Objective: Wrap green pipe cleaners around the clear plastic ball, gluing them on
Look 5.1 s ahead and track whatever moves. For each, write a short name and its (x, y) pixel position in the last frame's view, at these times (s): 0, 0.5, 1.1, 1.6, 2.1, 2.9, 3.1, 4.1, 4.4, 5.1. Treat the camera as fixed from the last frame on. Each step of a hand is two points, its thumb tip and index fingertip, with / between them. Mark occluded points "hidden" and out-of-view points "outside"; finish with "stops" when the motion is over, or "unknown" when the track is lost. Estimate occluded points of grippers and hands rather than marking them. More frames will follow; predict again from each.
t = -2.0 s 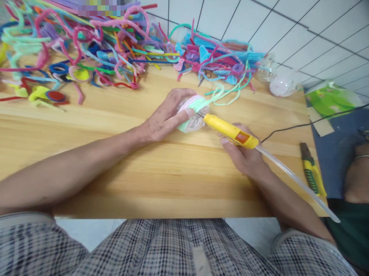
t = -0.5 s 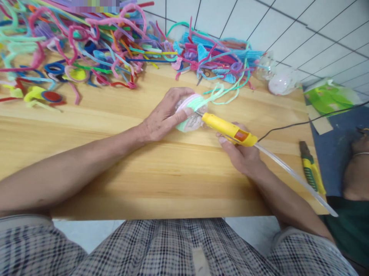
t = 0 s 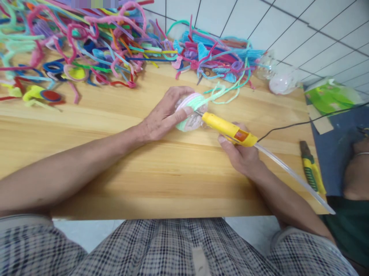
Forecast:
yellow hot glue gun: (229, 130) (230, 128) (229, 129) (231, 128) (230, 128) (228, 130) (231, 127) (267, 111) (279, 106) (279, 106)
left hand: (189, 114)/(196, 93) (189, 114)/(196, 93) (190, 113)/(195, 94) (190, 113)/(196, 94) (190, 113)/(195, 93) (190, 113)/(194, 93) (190, 113)/(195, 93) (187, 122)/(198, 95) (190, 122)/(198, 97) (194, 123)/(200, 100)

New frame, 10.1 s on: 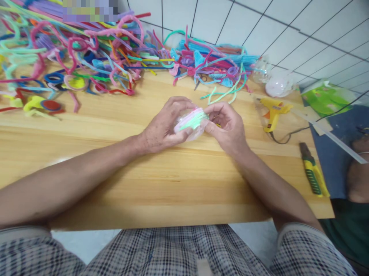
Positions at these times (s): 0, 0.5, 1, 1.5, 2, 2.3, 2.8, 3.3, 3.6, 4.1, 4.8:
left hand: (191, 133)/(197, 109) (191, 133)/(197, 109) (191, 133)/(197, 109) (192, 133)/(197, 109) (190, 130)/(196, 107) (190, 130)/(197, 107) (190, 123)/(197, 107) (188, 131)/(196, 104) (186, 139)/(193, 101) (185, 138)/(196, 107) (191, 142)/(199, 108)
right hand: (197, 122)/(203, 114) (196, 121)/(203, 114) (197, 121)/(203, 114) (198, 121)/(203, 114) (198, 122)/(198, 110) (198, 122)/(197, 108) (197, 120)/(196, 108) (197, 120)/(196, 108) (198, 119)/(196, 108) (198, 118)/(197, 109) (202, 118)/(200, 109)

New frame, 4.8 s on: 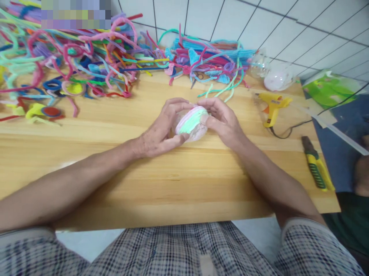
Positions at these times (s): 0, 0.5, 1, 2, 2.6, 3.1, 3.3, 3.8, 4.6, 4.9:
left hand: (188, 141)/(194, 106) (186, 142)/(197, 124) (187, 143)/(199, 124) (187, 138)/(195, 123) stops
right hand: (197, 116)/(196, 107) (198, 116)/(195, 107) (197, 116)/(195, 108) (200, 114)/(207, 116) (200, 114)/(209, 118) stops

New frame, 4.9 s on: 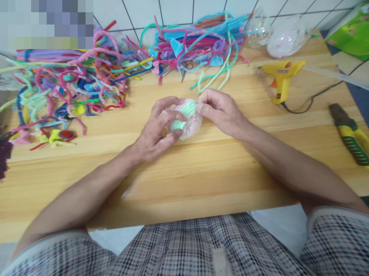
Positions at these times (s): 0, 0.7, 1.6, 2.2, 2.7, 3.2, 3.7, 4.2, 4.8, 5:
clear plastic ball wrapped with pipe cleaners: (187, 119) (187, 119) (187, 118) (187, 118) (187, 119) (186, 120) (185, 120) (180, 124) (176, 124) (177, 124)
left hand: (181, 134)/(186, 119) (182, 132)/(186, 119) (183, 133)/(186, 119) (181, 130)/(187, 119) (183, 130)/(187, 120) (181, 132)/(187, 117) (180, 132)/(188, 112) (177, 126)/(184, 103) (181, 125)/(181, 105) (180, 126)/(180, 104)
right hand: (188, 107)/(201, 111) (188, 107)/(200, 110) (189, 107)/(201, 111) (190, 106)/(200, 111) (189, 106)/(201, 111) (186, 108)/(200, 112) (186, 108)/(200, 112) (186, 116)/(197, 118) (182, 120)/(194, 120) (183, 118)/(196, 118)

